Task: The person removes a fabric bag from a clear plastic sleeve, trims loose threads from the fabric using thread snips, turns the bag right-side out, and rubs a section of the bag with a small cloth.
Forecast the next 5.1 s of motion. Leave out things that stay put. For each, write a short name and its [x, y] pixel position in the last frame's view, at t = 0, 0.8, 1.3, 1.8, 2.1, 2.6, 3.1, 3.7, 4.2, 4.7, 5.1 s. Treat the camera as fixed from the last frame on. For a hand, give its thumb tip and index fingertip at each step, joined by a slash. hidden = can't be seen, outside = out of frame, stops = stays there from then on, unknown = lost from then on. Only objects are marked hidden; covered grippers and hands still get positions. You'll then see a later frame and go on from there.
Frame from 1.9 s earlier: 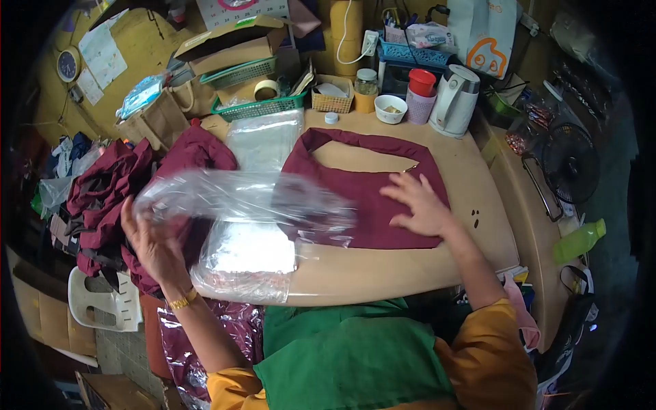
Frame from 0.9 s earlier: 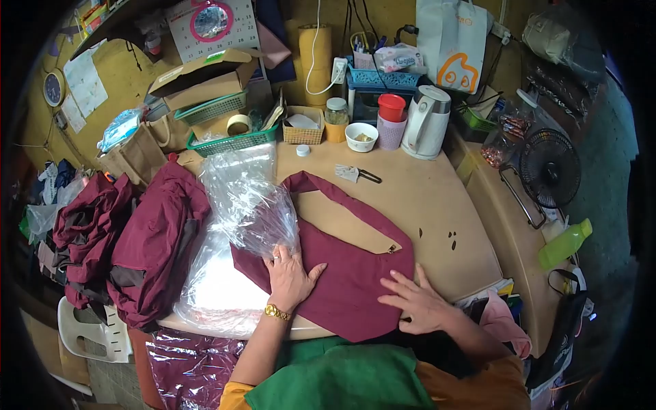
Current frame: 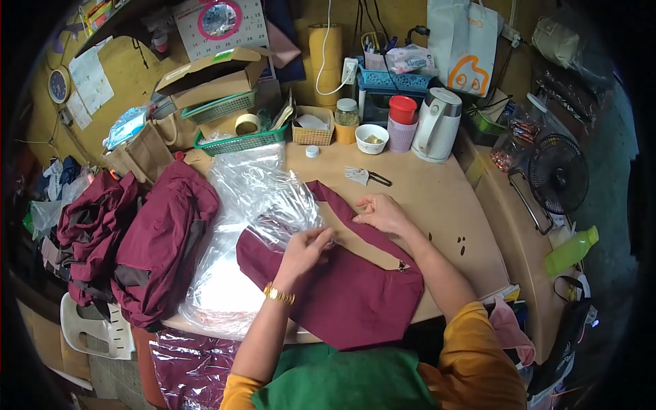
clear plastic sleeve: [269, 203] [267, 191] [262, 194] [258, 196] [258, 195] [259, 194] [260, 192] [262, 194] [274, 195] [270, 219] [299, 218]
left hand: [330, 228]/[328, 233] [328, 201]/[333, 209] [320, 201]/[330, 207] [318, 202]/[329, 208] [319, 202]/[330, 209] [320, 202]/[332, 208] [320, 201]/[330, 207] [324, 201]/[335, 204] [335, 210]/[340, 202] [329, 273]/[311, 242] [349, 296]/[339, 257]
right hand: [357, 220]/[360, 205] [341, 209]/[342, 203] [373, 173]/[373, 179] [337, 208]/[339, 208] [335, 219]/[340, 215] [355, 185]/[360, 189] [365, 170]/[366, 160] [352, 209]/[344, 198] [339, 312]/[328, 277] [373, 334]/[356, 306] [407, 300]/[398, 295]

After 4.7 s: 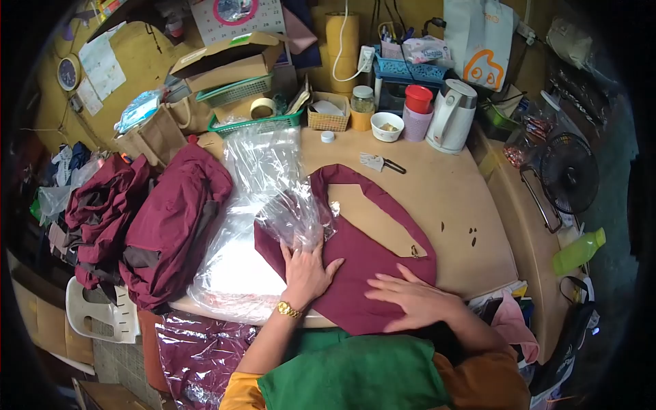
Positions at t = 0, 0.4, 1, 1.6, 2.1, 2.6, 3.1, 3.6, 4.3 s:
maroon fabric shoulder bag: [346, 258] [357, 262] [347, 260] [386, 281] [436, 210] [351, 270] [320, 232] [327, 219] [332, 271]
clear plastic sleeve: [285, 200] [314, 200] [263, 255] [276, 231] [280, 179] [274, 205] [291, 230] [293, 246] [341, 269]
left hand: [342, 257]/[326, 225] [361, 280]/[353, 241] [212, 312]/[198, 291] [237, 270]/[240, 255] [265, 232]/[279, 198] [252, 249]/[259, 222] [312, 303]/[337, 282] [324, 321]/[345, 296] [372, 218]/[367, 203]
right hand: [384, 320]/[368, 290] [420, 286]/[411, 280] [339, 233]/[326, 199] [419, 253]/[409, 240] [472, 217]/[471, 208] [379, 259]/[365, 248] [339, 218]/[330, 211] [309, 213]/[307, 193] [293, 268]/[281, 231]

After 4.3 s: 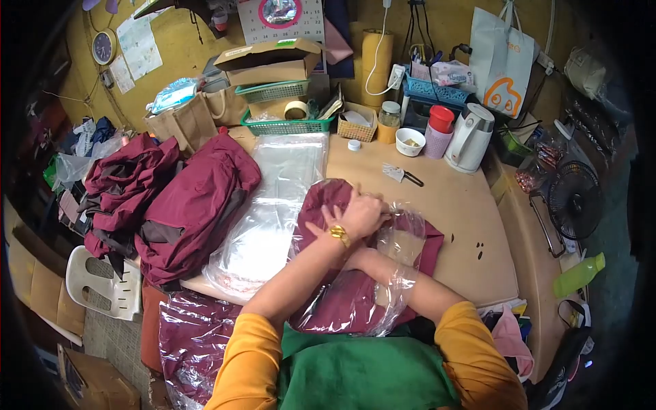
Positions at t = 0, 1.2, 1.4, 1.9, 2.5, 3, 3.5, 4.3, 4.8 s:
maroon fabric shoulder bag: [348, 266] [358, 256] [353, 250] [352, 250] [345, 212] [307, 227] [309, 264] [311, 261] [312, 259]
clear plastic sleeve: [357, 264] [373, 256] [370, 251] [367, 252] [360, 204] [331, 230] [348, 268] [352, 263] [354, 260]
left hand: [391, 221]/[387, 207] [352, 279]/[351, 256] [335, 274]/[329, 246] [312, 272]/[289, 234] [292, 212]/[295, 217] [263, 263]/[264, 271] [237, 291]/[224, 294] [277, 191]/[273, 189] [267, 184]/[264, 183]
right hand: [312, 259]/[305, 224] [325, 228]/[325, 217] [328, 219]/[325, 196] [340, 249]/[333, 221] [430, 162]/[421, 156] [390, 241]/[384, 231] [480, 260]/[485, 266] [425, 209]/[429, 212] [448, 202]/[448, 205]

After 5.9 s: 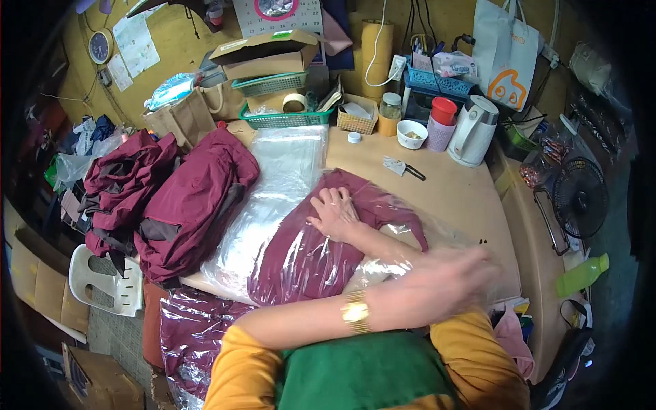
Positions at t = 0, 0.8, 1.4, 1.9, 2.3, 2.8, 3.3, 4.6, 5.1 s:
maroon fabric shoulder bag: [328, 244] [336, 249] [325, 240] [318, 238] [324, 239] [313, 233] [325, 240] [298, 247] [321, 222]
clear plastic sleeve: [364, 248] [373, 252] [351, 248] [343, 251] [348, 249] [338, 245] [357, 248] [343, 246] [370, 191]
left hand: [464, 294]/[473, 275] [427, 265]/[426, 226] [237, 256]/[228, 254] [257, 278]/[258, 277] [273, 288]/[263, 278] [254, 279]/[254, 277] [275, 243]/[261, 252] [288, 221]/[270, 202] [281, 208]/[271, 194]
right hand: [311, 221]/[315, 203] [313, 225]/[314, 190] [296, 258]/[286, 229] [265, 278]/[254, 259] [277, 254]/[268, 247] [299, 280]/[281, 254] [450, 306]/[445, 306] [429, 202]/[444, 197] [425, 49]/[420, 40]

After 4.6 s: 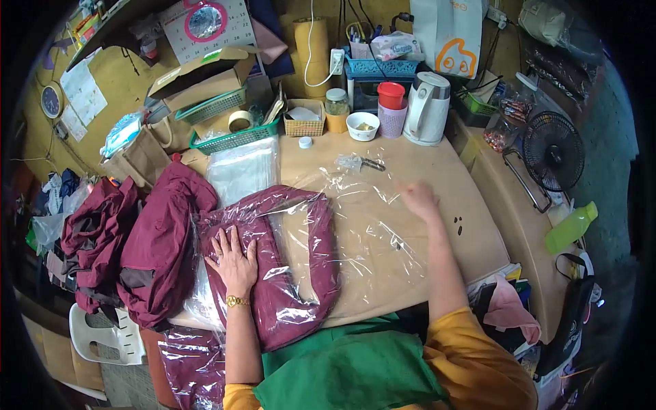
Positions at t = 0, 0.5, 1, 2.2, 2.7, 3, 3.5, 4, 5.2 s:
maroon fabric shoulder bag: [269, 266] [280, 241] [186, 201] [255, 267] [254, 270] [251, 273] [263, 265] [260, 270] [259, 268]
clear plastic sleeve: [313, 256] [319, 201] [191, 146] [294, 255] [278, 248] [275, 252] [293, 255] [289, 246] [277, 270]
left hand: [253, 243]/[232, 228] [242, 234]/[231, 220] [235, 254]/[246, 238] [207, 213]/[198, 209] [183, 196]/[175, 197] [162, 182]/[152, 186] [220, 214]/[218, 207] [169, 198]/[162, 193] [321, 253]/[322, 250]
right hand: [392, 192]/[407, 184] [341, 38]/[336, 30] outside [411, 215]/[416, 210] [417, 182]/[423, 177] [414, 181]/[428, 173] [425, 187]/[434, 180] [421, 179]/[428, 177] [334, 228]/[333, 218]

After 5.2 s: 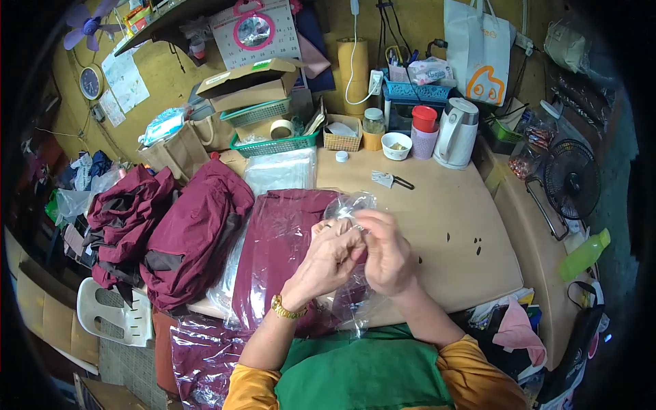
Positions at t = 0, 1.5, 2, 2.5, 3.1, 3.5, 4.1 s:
left hand: [352, 253]/[355, 248] [351, 257]/[346, 256] [349, 270]/[342, 261] [363, 269]/[355, 258] [348, 256]/[347, 248] [347, 254]/[343, 258] [346, 255]/[341, 259]
right hand: [368, 229]/[369, 219] [361, 212]/[363, 202] [353, 259]/[347, 253] [360, 249]/[358, 248] [358, 253]/[355, 249] [359, 261]/[372, 268] [369, 261]/[369, 258]

